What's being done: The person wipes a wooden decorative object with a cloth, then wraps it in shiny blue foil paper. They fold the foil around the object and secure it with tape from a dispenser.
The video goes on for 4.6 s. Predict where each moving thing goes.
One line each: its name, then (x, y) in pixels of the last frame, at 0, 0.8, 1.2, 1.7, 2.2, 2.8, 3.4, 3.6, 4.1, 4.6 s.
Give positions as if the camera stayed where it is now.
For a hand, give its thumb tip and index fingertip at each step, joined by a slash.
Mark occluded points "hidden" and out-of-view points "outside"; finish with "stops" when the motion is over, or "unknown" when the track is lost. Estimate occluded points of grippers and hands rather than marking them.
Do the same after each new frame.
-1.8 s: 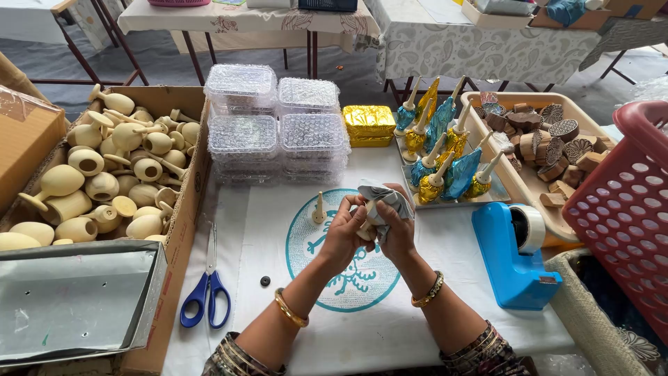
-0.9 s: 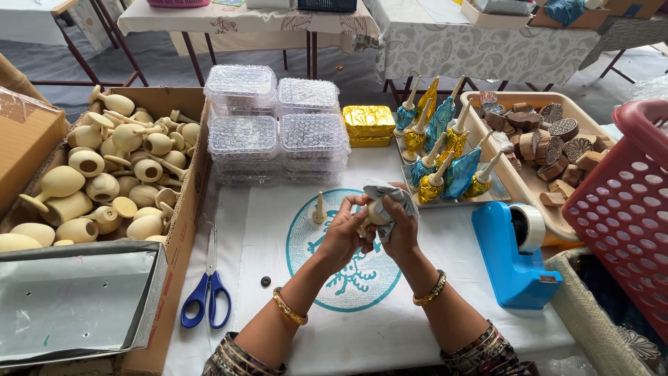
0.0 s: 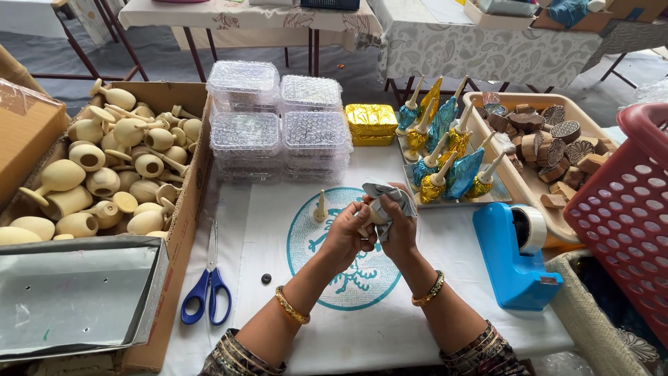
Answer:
light grey wiping cloth: (392, 203) (373, 204) (369, 203) (364, 203) (390, 194) (394, 194) (396, 191) (394, 191) (390, 194) (395, 198)
pointed wooden lid: (320, 207) (319, 207) (319, 207) (345, 204) (376, 208) (372, 214) (373, 212) (373, 213) (370, 216) (371, 218)
left hand: (366, 204)/(373, 211) (362, 208)/(355, 203) (308, 204)/(308, 179) (346, 206)/(347, 205) (374, 217)/(376, 201) (359, 202)/(373, 221) (367, 212)/(373, 220) (359, 205)/(374, 226) (358, 206)/(375, 226) (360, 205)/(369, 213)
right hand: (386, 196)/(383, 186) (360, 202)/(368, 190) (360, 204)/(363, 193) (359, 204)/(366, 187) (386, 199)/(372, 192) (388, 195)/(390, 183) (387, 196)/(406, 168) (384, 197)/(400, 170) (380, 198)/(393, 172) (385, 196)/(395, 178)

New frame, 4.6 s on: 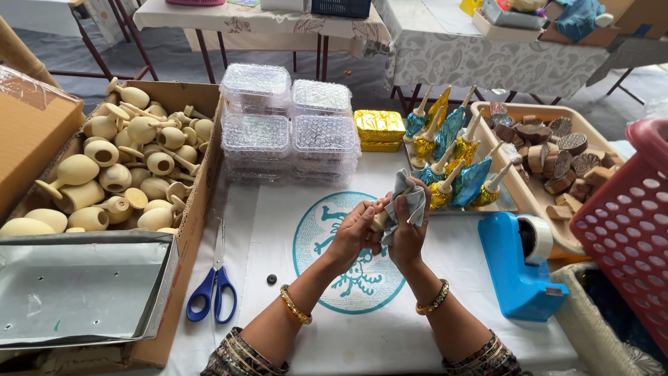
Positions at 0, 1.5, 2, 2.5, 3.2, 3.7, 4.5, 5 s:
light grey wiping cloth: (408, 200) (353, 241) (353, 241) (353, 241) (351, 210) (357, 210) (362, 208) (365, 209)
pointed wooden lid: (382, 218) (347, 187) (354, 186) (349, 185) (319, 181) (340, 189) (348, 197) (350, 203)
left hand: (372, 205)/(380, 214) (343, 195)/(351, 200) (347, 194)/(354, 199) (344, 193)/(352, 198) (326, 180)/(328, 177) (348, 189)/(351, 195) (351, 193)/(342, 190) (345, 196)/(341, 200)

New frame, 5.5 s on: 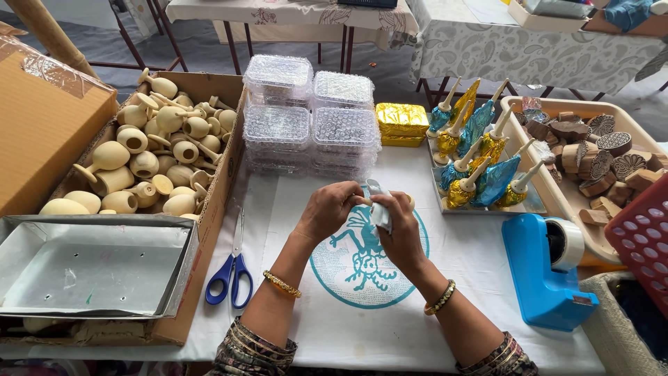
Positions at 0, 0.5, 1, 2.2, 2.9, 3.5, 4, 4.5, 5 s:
light grey wiping cloth: (379, 209) (377, 207) (404, 204) (391, 212) (377, 216) (385, 209) (389, 209) (418, 202) (445, 231)
goblet-shaped wooden pot: (410, 203) (410, 203) (410, 203) (410, 203) (410, 203) (410, 203) (410, 203) (410, 203) (388, 206)
pointed wooden lid: (363, 201) (364, 206) (392, 205) (378, 201) (360, 200) (365, 193) (376, 199) (346, 181) (359, 202)
left hand: (365, 197)/(358, 199) (366, 200)/(363, 208) (379, 203)/(380, 223) (384, 209)/(381, 195) (358, 185)/(355, 184) (379, 196)/(371, 187) (379, 201)/(382, 189) (354, 188)/(353, 181) (366, 206)/(364, 199)
right hand: (377, 214)/(375, 196) (377, 219)/(375, 202) (407, 215)/(403, 192) (379, 214)/(387, 186) (376, 219)/(374, 190) (382, 214)/(380, 197) (388, 210)/(384, 193) (420, 205)/(424, 184) (388, 218)/(389, 189)

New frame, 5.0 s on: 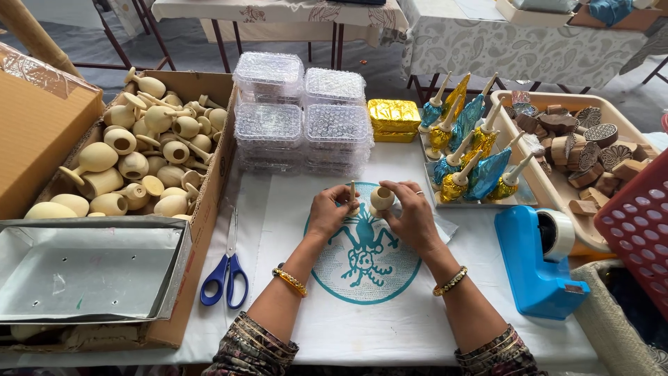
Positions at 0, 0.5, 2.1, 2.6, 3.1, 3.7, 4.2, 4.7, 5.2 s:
right hand: (382, 214)/(382, 185) (374, 218)/(370, 187) (409, 198)/(392, 193) (405, 196)/(391, 194) (395, 203)/(387, 201) (614, 319)/(614, 303) (567, 287)/(598, 279) (624, 293)/(621, 301) (627, 300)/(635, 296)

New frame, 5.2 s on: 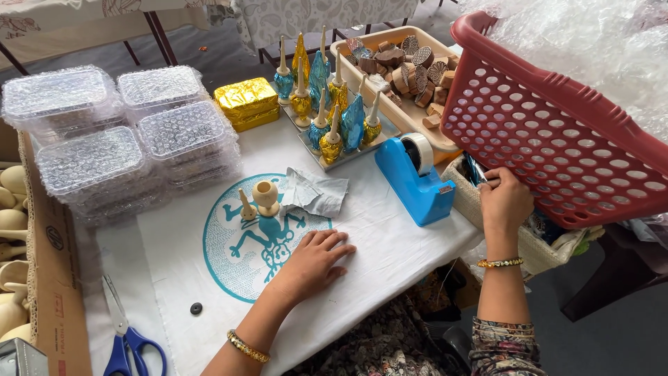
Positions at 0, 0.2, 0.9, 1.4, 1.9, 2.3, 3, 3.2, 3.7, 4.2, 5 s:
goblet-shaped wooden pot: (266, 197) (266, 197) (266, 197) (266, 197) (266, 197) (266, 197) (298, 205) stops
pointed wooden lid: (246, 206) (246, 206) (246, 206) (246, 206) (246, 206) (246, 206) (246, 206) (246, 206) (246, 206) (247, 190) (297, 192)
shiny blue foil sheet: (475, 170) (478, 172) (496, 176) (344, 221) (298, 223) (314, 238) (288, 223) (289, 222) (277, 232) stops
left hand: (346, 271)/(354, 248) (345, 273)/(354, 248) (345, 273)/(354, 244) (320, 251)/(324, 236) (291, 249)/(301, 246) (309, 265)/(325, 252) (304, 272)/(318, 245) (310, 272)/(311, 245) (298, 225)/(285, 206) (301, 232)/(286, 205) (305, 224)/(292, 197)
right hand: (483, 184)/(487, 179) (481, 187)/(493, 178) (478, 200)/(476, 201) (326, 256)/(306, 254) (334, 235)/(317, 212) (280, 203)/(262, 168) (301, 215)/(284, 187) (304, 226)/(284, 200) (283, 206)/(270, 179) (254, 178)/(246, 177) (291, 194)/(290, 179)

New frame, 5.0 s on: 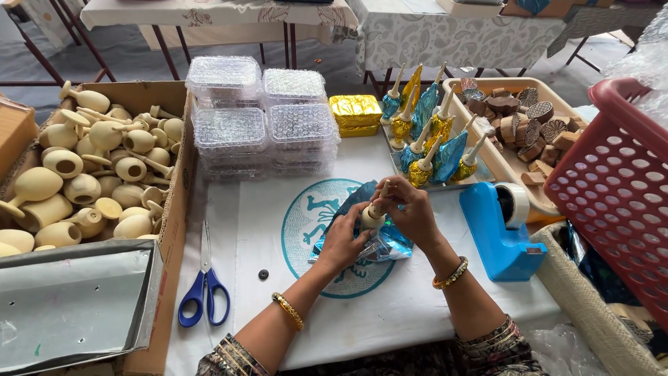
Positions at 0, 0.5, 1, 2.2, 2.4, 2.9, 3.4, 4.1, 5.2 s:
goblet-shaped wooden pot: (373, 218) (375, 218) (373, 218) (372, 219) (373, 219) (372, 220) (375, 222) (390, 213) (364, 234)
pointed wooden lid: (380, 201) (380, 200) (377, 202) (378, 203) (379, 204) (377, 204) (378, 201) (383, 191) (332, 230)
shiny blue foil sheet: (365, 228) (365, 228) (365, 228) (365, 228) (365, 228) (365, 228) (382, 223) (360, 198) (361, 199)
left hand: (376, 234)/(370, 205) (377, 233)/(372, 209) (376, 232)/(371, 206) (374, 231)/(373, 203) (375, 231)/(369, 206) (371, 229)/(366, 206) (366, 270)/(363, 249) (348, 264)/(360, 240) (334, 281)/(352, 255)
right hand: (375, 201)/(378, 187) (373, 203)/(377, 191) (373, 209)/(375, 202) (373, 212)/(375, 204) (375, 217)/(370, 200) (371, 220)/(372, 205) (367, 229)/(364, 205) (375, 214)/(385, 195) (351, 244)/(349, 228)

